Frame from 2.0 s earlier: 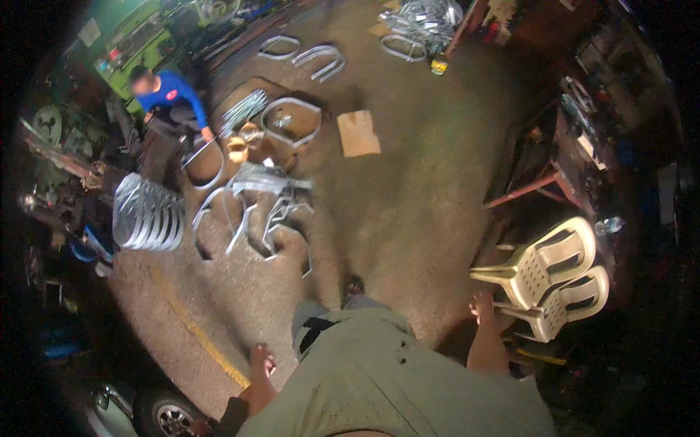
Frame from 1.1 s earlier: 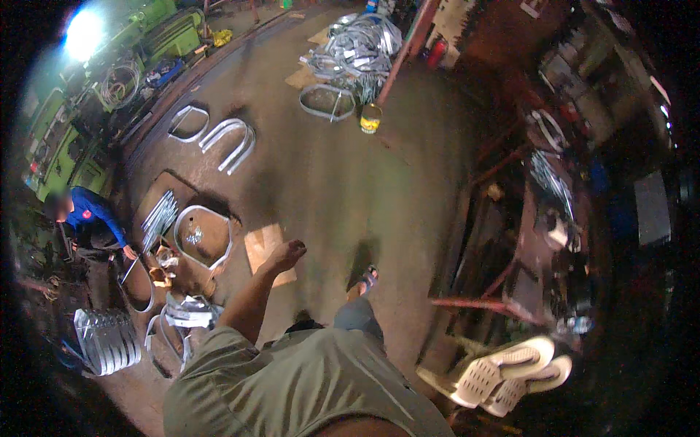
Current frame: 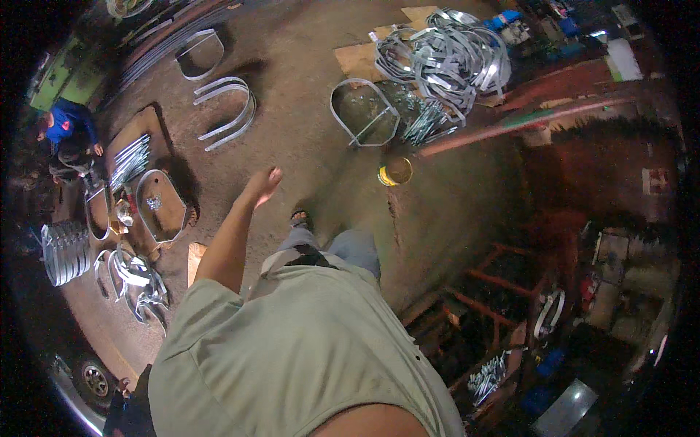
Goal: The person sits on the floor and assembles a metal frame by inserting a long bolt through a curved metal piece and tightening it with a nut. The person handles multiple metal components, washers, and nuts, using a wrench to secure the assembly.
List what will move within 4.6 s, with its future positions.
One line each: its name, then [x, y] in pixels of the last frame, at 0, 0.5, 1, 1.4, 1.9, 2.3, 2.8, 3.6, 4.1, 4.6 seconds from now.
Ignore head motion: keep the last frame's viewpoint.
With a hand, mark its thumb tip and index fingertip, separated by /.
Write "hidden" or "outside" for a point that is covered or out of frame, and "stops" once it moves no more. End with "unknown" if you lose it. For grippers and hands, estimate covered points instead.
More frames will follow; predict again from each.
curved metal strap frame: [364, 111] [364, 111] [364, 111] [364, 111] [364, 111] [364, 111] [364, 111] [364, 111] [352, 96] [353, 97]
long threaded bolt with nuts: [370, 126] [370, 126] [370, 126] [370, 126] [370, 126] [370, 126] [370, 126] [370, 126] [356, 108] [355, 111]
left hand: [280, 176]/[277, 174] [263, 192]/[259, 192] [293, 124]/[288, 128] [306, 98]/[302, 104] [360, 113]/[355, 117] [376, 134]/[377, 137] [387, 110]/[384, 111] [377, 120]/[372, 119] [375, 103]/[367, 98] [385, 106]/[374, 97]
right hand: [409, 327]/[408, 329] [453, 247]/[452, 248] [479, 159]/[478, 160] [485, 158]/[485, 159] [430, 87]/[428, 88] [375, 78]/[372, 75] [382, 73]/[380, 68] [392, 84]/[391, 86] [385, 104]/[389, 106] [388, 99]/[387, 104]

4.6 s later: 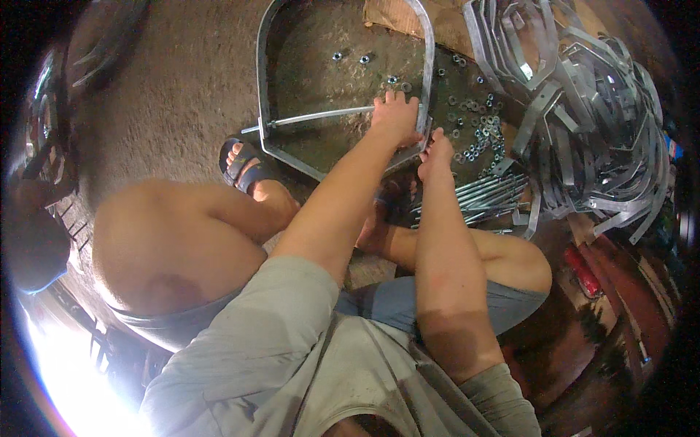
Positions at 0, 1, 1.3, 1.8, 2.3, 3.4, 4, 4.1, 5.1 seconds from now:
long threaded bolt with nuts: [334, 114] [316, 126] [317, 123] [309, 124] stops
left hand: [416, 142]/[409, 104] [245, 128]/[233, 122] [249, 129]/[245, 128] [252, 133]/[247, 132] stops
right hand: [438, 127]/[427, 132] [345, 108]/[352, 101] [285, 121]/[292, 112] [267, 129]/[272, 116] [265, 129]/[270, 119] [287, 125]/[304, 122] [283, 126]/[297, 118] [284, 128]/[298, 118] [277, 125]/[289, 120]

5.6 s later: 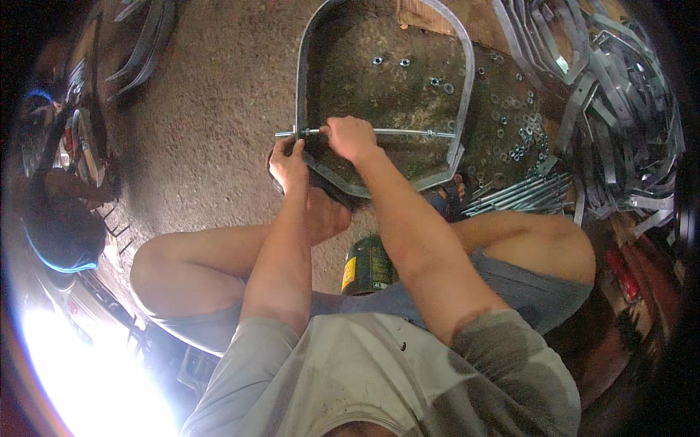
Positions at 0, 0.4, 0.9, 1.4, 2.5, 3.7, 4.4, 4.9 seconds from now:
left hand: [301, 141]/[292, 137] [304, 142]/[296, 138] [301, 140]/[293, 138] [301, 141]/[293, 136] [303, 141]/[296, 137] [301, 140]/[293, 135] [299, 137]/[291, 131] [350, 120]/[348, 107]
right hand: [324, 131]/[333, 124] [323, 131]/[329, 123] [322, 132]/[329, 127] [320, 137]/[327, 129] [322, 132]/[332, 127] [325, 130]/[332, 120] [323, 126]/[324, 121] [363, 83]/[365, 79]

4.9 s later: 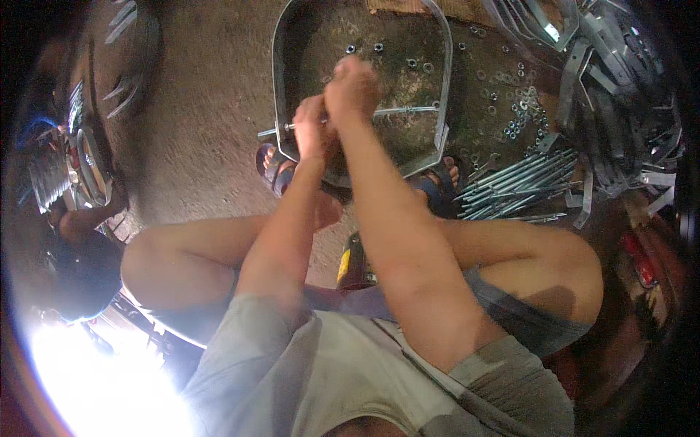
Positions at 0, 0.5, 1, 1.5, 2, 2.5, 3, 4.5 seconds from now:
left hand: [334, 114]/[330, 100] [410, 124]/[413, 109] [418, 146]/[420, 132] [418, 140]/[419, 126] [447, 150]/[429, 133] [458, 154]/[448, 142] [456, 151]/[440, 135] [450, 153]/[446, 140]
right hand: [342, 74]/[344, 70] [478, 100]/[464, 105] [457, 86]/[447, 98] [440, 99]/[447, 106] [451, 89]/[442, 109] [461, 88]/[443, 109] [462, 86]/[444, 107] [453, 128]/[440, 134]

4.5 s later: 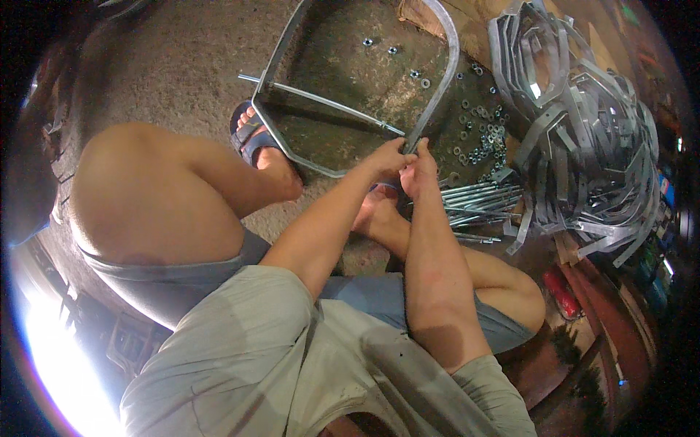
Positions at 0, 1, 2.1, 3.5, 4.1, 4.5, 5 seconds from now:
curved metal strap frame: [355, 79] [355, 80] [358, 77] [355, 80] [366, 69] [370, 69] [373, 66]
long threaded bolt with nuts: [324, 102] [324, 98] [325, 104] [323, 104] [332, 105] [332, 103] [349, 110]
left hand: [415, 160]/[412, 148] [410, 162]/[406, 136] [388, 141]/[395, 130] [388, 146]/[394, 137] [405, 122]/[391, 115] [413, 116]/[400, 121] [404, 144]/[403, 120]
right hand: [426, 139]/[412, 141] [428, 134]/[410, 135] [427, 134]/[409, 135] [428, 133]/[407, 138] [414, 131]/[397, 132] [409, 127]/[396, 125] [401, 131]/[391, 133]

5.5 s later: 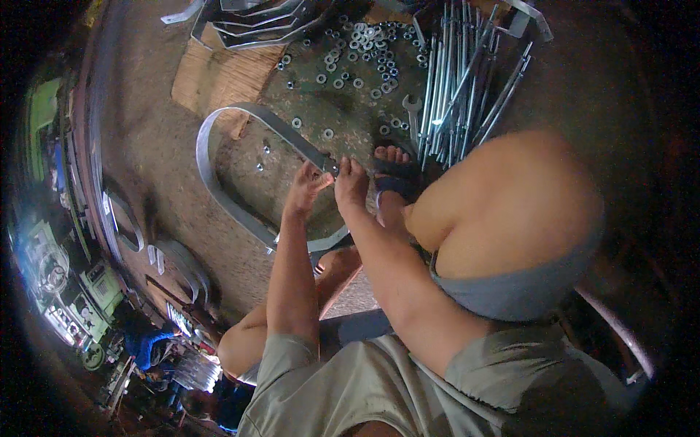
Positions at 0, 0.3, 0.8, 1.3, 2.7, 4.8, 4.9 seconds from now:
curved metal strap frame: [273, 177] [275, 173] [237, 176] [244, 177] [239, 179] [249, 184] [249, 184]
left hand: [333, 174]/[328, 157] [334, 165]/[328, 152] [277, 176]/[273, 159] [288, 180]/[287, 162] [270, 174]/[270, 161] [289, 193]/[288, 185] [290, 193]/[289, 185]
right hand: [344, 156]/[343, 165] [340, 167]/[346, 161] [283, 186]/[299, 163] [293, 193]/[309, 169] [277, 186]/[287, 172] [286, 189]/[298, 184] [286, 189]/[298, 184]

